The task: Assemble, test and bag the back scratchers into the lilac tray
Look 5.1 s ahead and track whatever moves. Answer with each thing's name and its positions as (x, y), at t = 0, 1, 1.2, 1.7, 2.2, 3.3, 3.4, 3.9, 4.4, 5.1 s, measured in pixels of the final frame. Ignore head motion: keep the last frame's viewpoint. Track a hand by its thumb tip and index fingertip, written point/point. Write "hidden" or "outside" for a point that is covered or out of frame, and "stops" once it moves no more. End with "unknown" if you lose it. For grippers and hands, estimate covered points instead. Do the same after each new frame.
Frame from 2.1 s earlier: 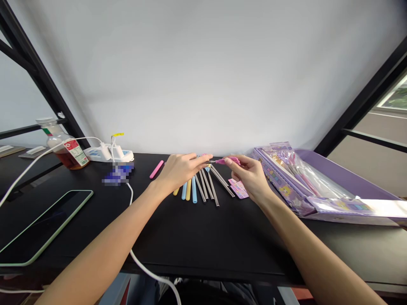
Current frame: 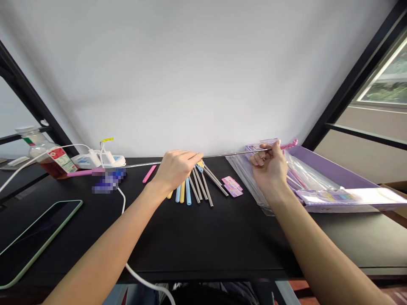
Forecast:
pink telescopic back scratcher: (197, 158) (208, 156) (202, 161) (220, 156) (213, 158) (204, 154) (204, 154) (192, 155) (202, 159) (219, 167)
clear plastic sleeve bag: hidden hidden hidden hidden hidden (247, 171) (224, 165) (192, 167) (177, 157) (169, 164)
left hand: (195, 157)/(199, 159) (186, 159)/(182, 155) (200, 168)/(198, 158) (189, 159)/(183, 163) (202, 164)/(201, 161) (206, 161)/(208, 170) (206, 157)/(210, 166) (195, 154)/(200, 158) (183, 157)/(176, 147) (185, 158)/(184, 150)
right hand: (282, 135)/(268, 149) (267, 144)/(258, 150) (235, 146)/(225, 154) (256, 141)/(239, 151) (219, 155)/(214, 150) (242, 158)/(236, 158) (223, 161)/(217, 164) (186, 177)/(190, 182) (217, 157)/(220, 169) (228, 165)/(232, 168)

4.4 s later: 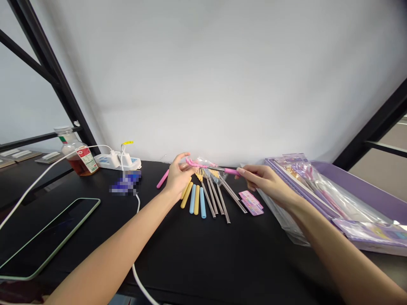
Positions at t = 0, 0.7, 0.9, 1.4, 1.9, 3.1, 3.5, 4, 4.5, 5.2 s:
pink telescopic back scratcher: (221, 169) (238, 180) (237, 179) (236, 176) (236, 179) (233, 172) (215, 169) (210, 166) (199, 165) (199, 163)
clear plastic sleeve bag: (194, 165) (185, 171) (185, 171) (183, 169) (183, 169) (183, 169) (189, 168) (200, 160) (184, 152) (199, 163)
left hand: (200, 166)/(193, 155) (202, 167)/(201, 158) (200, 166)/(199, 158) (199, 166)/(196, 158) (198, 163)/(194, 158) (203, 162)/(197, 154) (212, 169)/(212, 155) (206, 160)/(205, 152) (208, 165)/(207, 158) (215, 171)/(214, 161)
right hand: (239, 170)/(240, 182) (249, 179)/(252, 182) (249, 178)/(251, 180) (247, 175)/(250, 178) (247, 177)/(250, 179) (245, 170)/(247, 172) (237, 174)/(237, 173) (229, 176)/(232, 183) (226, 189)/(221, 181) (236, 194)/(225, 185)

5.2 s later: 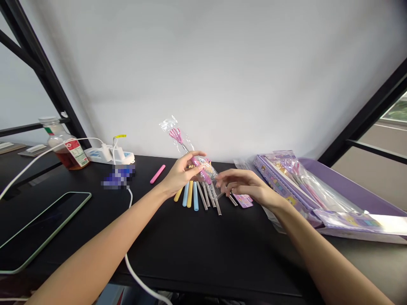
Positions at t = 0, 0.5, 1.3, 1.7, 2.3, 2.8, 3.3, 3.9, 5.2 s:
pink telescopic back scratcher: (191, 158) (200, 163) (221, 232) (222, 233) (220, 233) (221, 234) stops
clear plastic sleeve bag: (191, 158) (200, 161) (226, 239) (227, 241) (225, 240) (226, 240) stops
small pink label card: hidden hidden (237, 190) (237, 188) (235, 177) (212, 175) (211, 177) (208, 180) (208, 181)
left hand: (207, 165)/(207, 155) (217, 176)/(215, 169) (212, 190)/(215, 182) (208, 181)/(212, 175) (211, 167)/(211, 171) (211, 168)/(212, 166) (212, 167)/(211, 164) (211, 168)/(211, 163) (208, 169)/(208, 158)
right hand: (226, 187)/(216, 179) (216, 181)/(218, 174) (238, 190)/(244, 186) (236, 191)/(241, 184) (233, 177)/(234, 179) (223, 174)/(217, 174) (220, 177)/(213, 176) (218, 178)/(212, 176) (216, 196)/(231, 194)

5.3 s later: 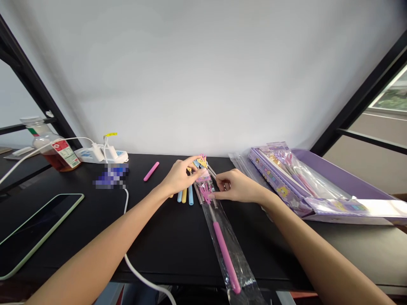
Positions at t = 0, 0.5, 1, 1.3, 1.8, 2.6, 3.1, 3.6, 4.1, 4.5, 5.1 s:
pink telescopic back scratcher: (217, 229) (221, 233) (214, 197) (206, 181) (260, 144) (292, 176) (299, 174) (291, 169) hidden hidden hidden
clear plastic sleeve bag: (222, 235) (226, 239) (217, 199) (208, 182) (258, 142) (293, 173) (300, 172) (293, 169) hidden hidden hidden
small pink label card: (203, 176) (203, 177) (190, 150) (177, 144) (236, 104) hidden hidden hidden hidden hidden hidden
pink handle grip: (151, 171) (151, 171) (151, 171) (151, 171) (151, 171) (151, 171) (151, 171) (151, 171) (160, 172) (167, 172) (177, 167)
left hand: (205, 172)/(203, 157) (208, 187)/(213, 160) (196, 159)/(192, 138) (185, 151)/(177, 139) (225, 161)/(226, 150) (288, 183)/(285, 174) (278, 188)/(279, 173) (204, 167)/(206, 164) (159, 174)/(164, 165) (168, 173)/(173, 164) (179, 165)/(181, 169)
right hand: (210, 197)/(228, 191) (209, 208)/(229, 194) (212, 195)/(212, 181) (209, 195)/(207, 185) (257, 155)/(261, 157) (290, 180)/(295, 170) (292, 167)/(291, 166) (226, 172)/(225, 175) (214, 175)/(215, 175) (213, 177)/(215, 176) (220, 172)/(217, 171)

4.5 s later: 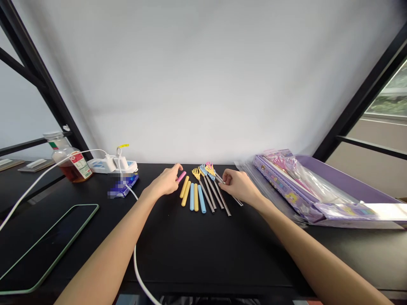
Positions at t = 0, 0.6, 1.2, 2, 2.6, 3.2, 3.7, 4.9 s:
pink handle grip: (177, 180) (188, 175) (194, 177) (200, 180) (205, 181) (194, 172) (200, 190) (197, 179)
telescopic metal rod with pink claw: (223, 183) (223, 183) (222, 179) (257, 159) (251, 172) (229, 168) (221, 185) (225, 172)
left hand: (178, 182)/(182, 172) (190, 174)/(192, 177) (197, 177)/(200, 175) (209, 177)/(211, 177) (219, 180)/(217, 181) (202, 172)/(201, 174) (217, 186)/(206, 189) (212, 177)/(209, 178)
right hand: (222, 184)/(225, 184) (229, 179)/(225, 178) (224, 186)/(222, 177) (235, 167)/(237, 166) (219, 182)/(223, 178) (235, 167)/(234, 171) (219, 183)/(222, 188) (223, 173)/(226, 176)

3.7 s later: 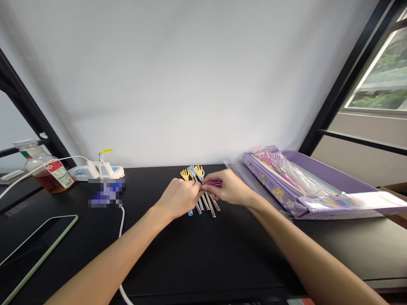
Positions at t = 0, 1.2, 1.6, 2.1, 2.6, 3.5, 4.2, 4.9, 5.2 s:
pink handle grip: (186, 191) (182, 180) (150, 175) (144, 172) (149, 170) (74, 179) (111, 170) (158, 165) (184, 172)
telescopic metal rod with pink claw: (206, 186) (209, 171) (233, 155) (249, 155) (258, 153) (193, 164) (204, 162) (226, 157) (221, 163)
left hand: (202, 186)/(193, 190) (197, 178)/(195, 179) (174, 170)/(175, 175) (166, 170)/(165, 177) (169, 168)/(171, 172) (175, 163)/(184, 159) (172, 163)/(172, 165) (171, 164)/(170, 164) (196, 172)/(192, 174)
right hand: (202, 184)/(207, 189) (206, 173)/(210, 176) (242, 146)/(242, 153) (257, 140)/(249, 154) (239, 145)/(235, 156) (236, 151)/(232, 155) (243, 149)/(246, 156) (273, 138)/(260, 150) (228, 152)/(219, 157)

